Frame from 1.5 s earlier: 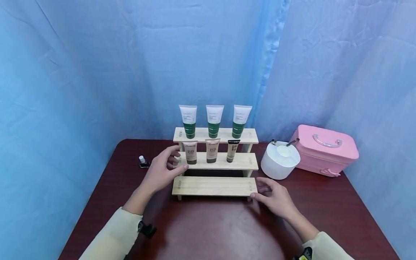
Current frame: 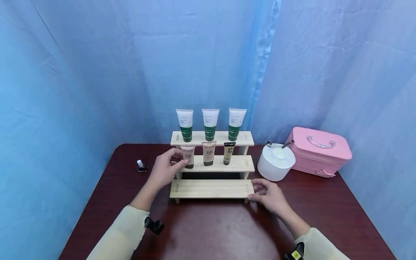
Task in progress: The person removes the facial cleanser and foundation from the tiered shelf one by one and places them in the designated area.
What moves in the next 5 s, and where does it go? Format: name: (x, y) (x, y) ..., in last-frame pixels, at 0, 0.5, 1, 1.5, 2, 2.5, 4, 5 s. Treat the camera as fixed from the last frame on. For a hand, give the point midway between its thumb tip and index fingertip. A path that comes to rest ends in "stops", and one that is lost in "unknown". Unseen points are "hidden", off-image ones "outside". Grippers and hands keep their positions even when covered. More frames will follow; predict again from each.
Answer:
beige BB cream tube: (188, 157) (170, 164) (155, 178) (155, 186) (156, 189) stops
left hand: (190, 158) (174, 164) (158, 180) (157, 187) (158, 188) (157, 188) (190, 158) (210, 154)

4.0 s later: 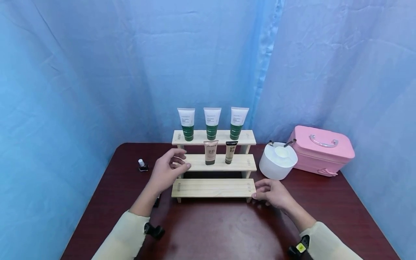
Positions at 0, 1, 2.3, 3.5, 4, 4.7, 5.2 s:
beige BB cream tube: (211, 152) (211, 153) (206, 156) (148, 181) (142, 189) (142, 192) (142, 193)
left hand: (192, 158) (212, 153) (207, 155) (148, 179) (142, 187) stops

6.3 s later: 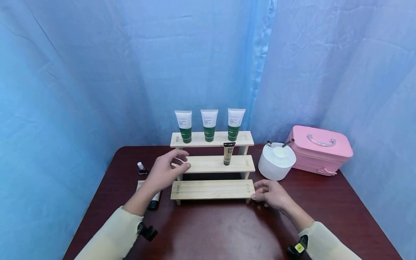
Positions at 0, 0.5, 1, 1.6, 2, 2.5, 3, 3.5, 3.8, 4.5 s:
small gold and black foundation tube: (228, 154) (228, 154) (228, 154) (229, 154) (228, 154) (215, 158) (171, 173) (133, 189) (124, 194) (122, 199)
left hand: (193, 159) (219, 155) (228, 154) (231, 153) (231, 153) (219, 156) (176, 170) (139, 182) (128, 187) (126, 192)

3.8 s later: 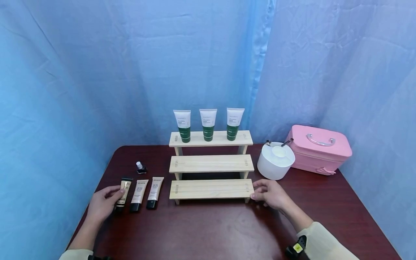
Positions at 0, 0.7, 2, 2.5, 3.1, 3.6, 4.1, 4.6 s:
left hand: (127, 187) (125, 191) (124, 193) (128, 176) (169, 134) (183, 128) (186, 128) (187, 127)

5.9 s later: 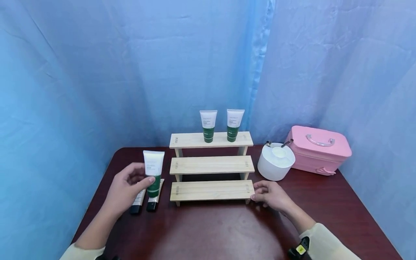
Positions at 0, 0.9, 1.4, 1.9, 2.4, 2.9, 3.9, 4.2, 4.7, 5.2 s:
white and green facial cleanser tube: (153, 173) (145, 232) (146, 241) stops
left hand: (157, 172) (148, 226) (149, 236) (150, 236) (150, 235) (150, 232) (201, 134) (204, 130) (208, 127) (210, 127)

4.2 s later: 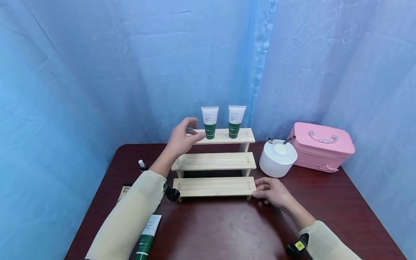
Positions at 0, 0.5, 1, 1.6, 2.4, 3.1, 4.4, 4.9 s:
white and green facial cleanser tube: (210, 123) (210, 123) (210, 123) (210, 123) (177, 148) (143, 206) (127, 239) (127, 240)
left hand: (205, 126) (209, 124) (211, 124) (211, 124) (179, 147) (145, 199) (130, 232) (130, 233)

